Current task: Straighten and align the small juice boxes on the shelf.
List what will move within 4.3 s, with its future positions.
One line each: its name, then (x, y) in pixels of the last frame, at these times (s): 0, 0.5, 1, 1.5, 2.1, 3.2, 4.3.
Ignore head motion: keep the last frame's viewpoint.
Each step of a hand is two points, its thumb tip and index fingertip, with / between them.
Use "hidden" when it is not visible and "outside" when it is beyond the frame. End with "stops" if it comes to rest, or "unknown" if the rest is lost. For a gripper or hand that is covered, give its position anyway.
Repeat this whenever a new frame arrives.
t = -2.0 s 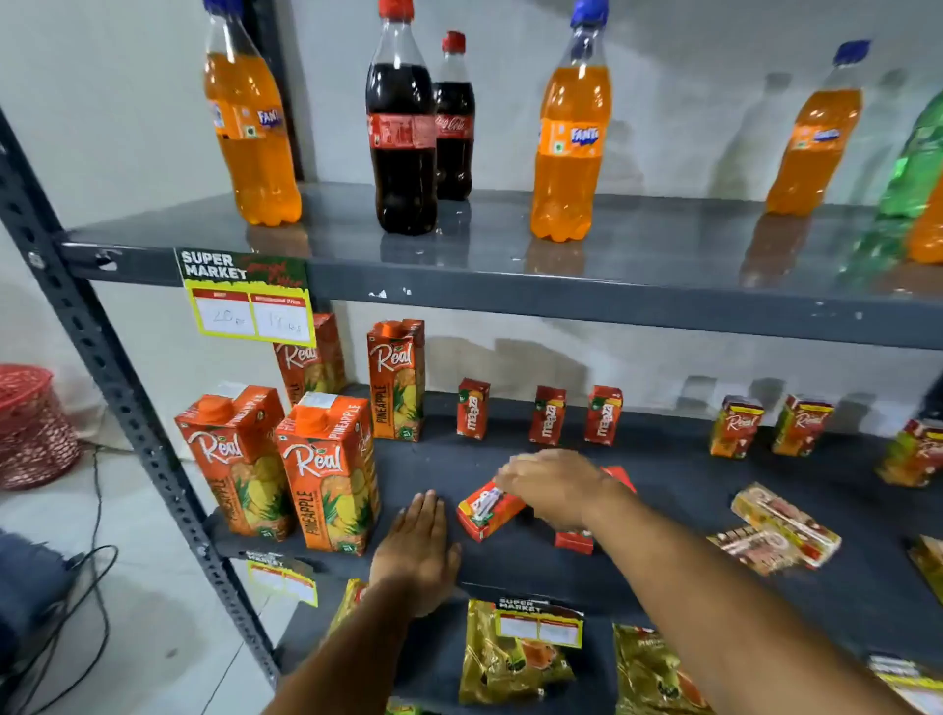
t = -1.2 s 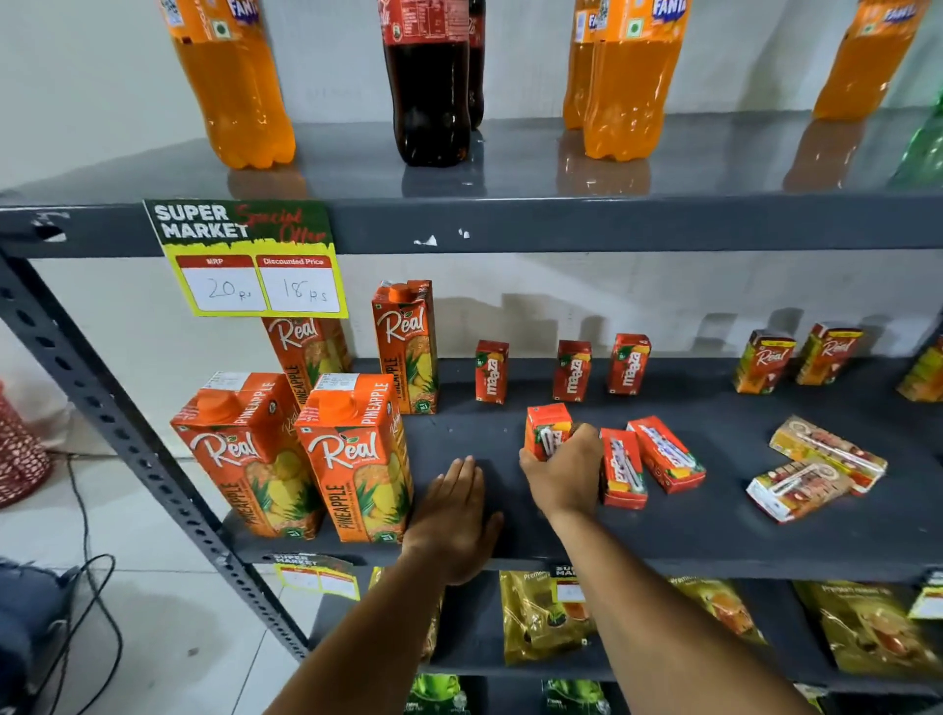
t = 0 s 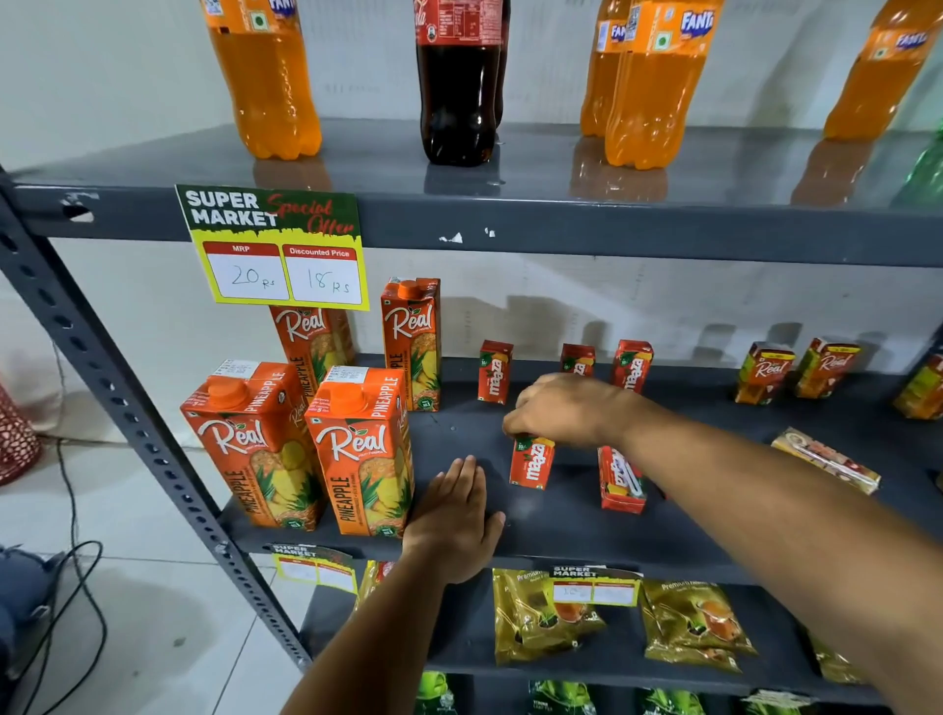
small red Maaza juice box: (620, 479) (620, 479) (616, 444) (609, 460) (596, 465) (599, 456) (599, 456)
right hand: (509, 432)/(526, 438) (596, 454)/(647, 468) (643, 433)/(629, 419) (636, 434)/(592, 430) (573, 447)/(610, 428) (700, 441)/(671, 442) (642, 435)/(680, 422)

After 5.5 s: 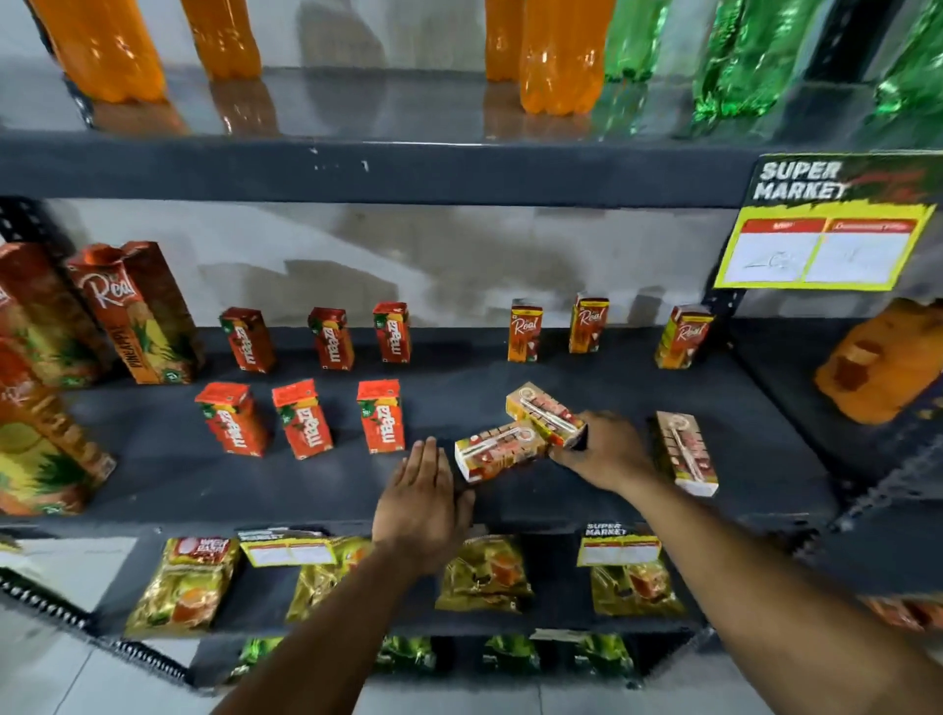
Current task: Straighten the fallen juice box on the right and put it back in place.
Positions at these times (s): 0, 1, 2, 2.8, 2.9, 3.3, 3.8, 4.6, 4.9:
small Real juice box: (545, 414) (571, 398) (575, 391) stops
small Real juice box: (498, 450) (498, 450) (498, 450) (498, 450) (498, 450) (498, 450) (498, 450) (480, 458) (493, 411)
small Real juice box: (685, 453) (685, 453) (685, 453) (641, 410) stops
right hand: (549, 453)/(567, 434) (577, 375)/(551, 366) (639, 416)/(685, 434) (668, 387)/(619, 373) (661, 383)/(612, 370) (650, 399)/(626, 354) (612, 379)/(667, 365) (492, 464)/(459, 428) (473, 414)/(508, 374)

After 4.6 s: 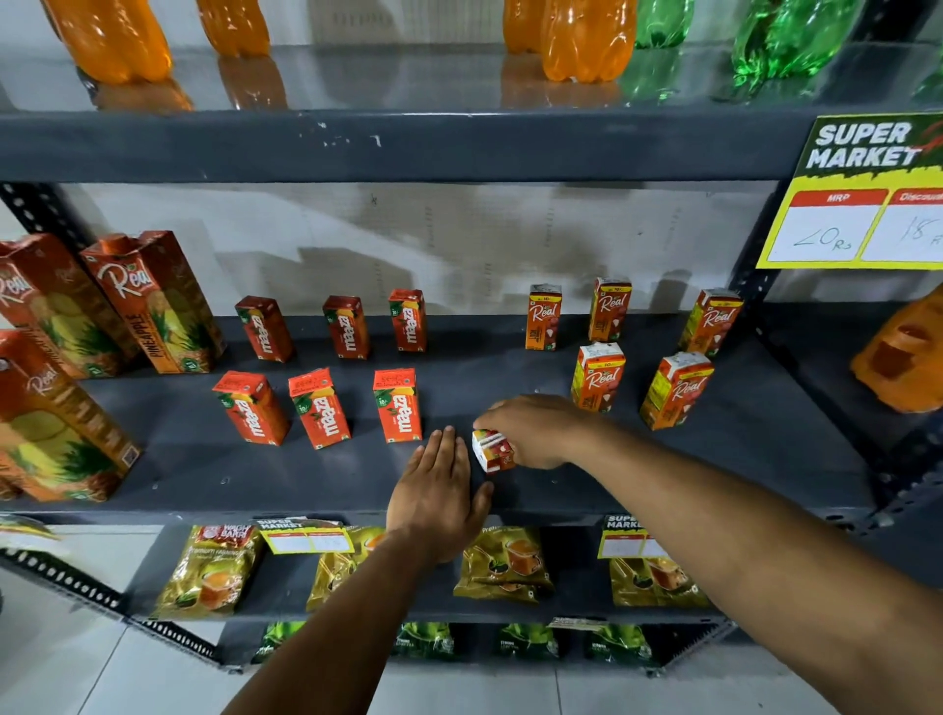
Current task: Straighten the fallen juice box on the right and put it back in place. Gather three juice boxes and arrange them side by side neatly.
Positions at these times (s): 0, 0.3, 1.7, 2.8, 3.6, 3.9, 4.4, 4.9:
small Real juice box: (597, 377) (597, 377) (597, 377) (595, 380) (616, 404) (647, 440) (660, 457) (659, 458)
small Real juice box: (498, 448) (510, 400) (520, 398) (554, 380) (574, 400) (601, 436) (610, 455) (606, 457)
small Real juice box: (676, 391) (676, 391) (676, 391) (655, 375) (666, 398) (707, 437) (722, 457) (719, 459)
left hand: (489, 480)/(458, 431) (489, 479)/(457, 430) (487, 481)/(457, 433) (567, 421)/(549, 388) (600, 448)/(575, 408) (628, 486)/(596, 439) (638, 502)/(602, 453) (638, 506)/(596, 448)
right hand: (510, 454)/(476, 417) (491, 403)/(526, 362) (578, 374)/(535, 315) (630, 412)/(634, 375) (627, 456)/(628, 411) (653, 490)/(650, 437) (665, 506)/(665, 468) (667, 503)/(666, 452)

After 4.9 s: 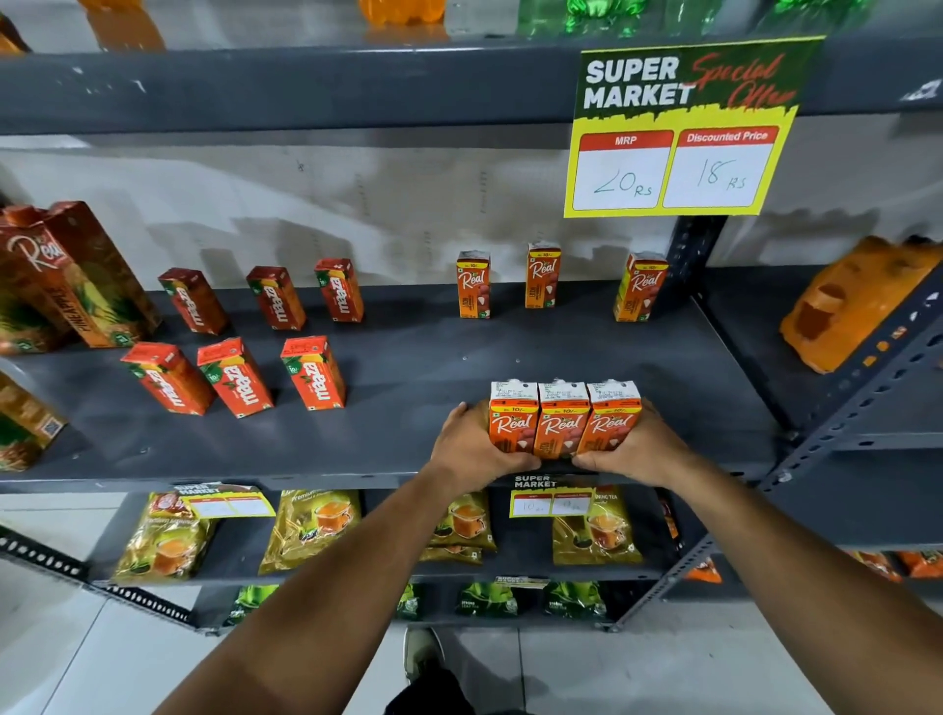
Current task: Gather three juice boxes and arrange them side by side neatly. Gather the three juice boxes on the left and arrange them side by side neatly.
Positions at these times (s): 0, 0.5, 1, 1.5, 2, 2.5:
small red Maaza juice box: (167, 379) (167, 379) (169, 370) (187, 374) (201, 380) (177, 415)
small red Maaza juice box: (234, 377) (234, 377) (234, 377) (234, 377) (235, 375) (208, 416)
small red Maaza juice box: (314, 372) (314, 372) (314, 372) (324, 371) (280, 366) (254, 415)
left hand: (543, 466)/(512, 411) (366, 495)/(327, 431) (199, 397)/(166, 359) (201, 404)/(201, 369) (224, 413)/(226, 374) (200, 450)/(213, 413)
right hand: (573, 462)/(579, 414) (606, 570)/(611, 520) (353, 453)/(357, 381) (320, 404)/(329, 374) (274, 410)/(266, 370) (228, 461)/(243, 421)

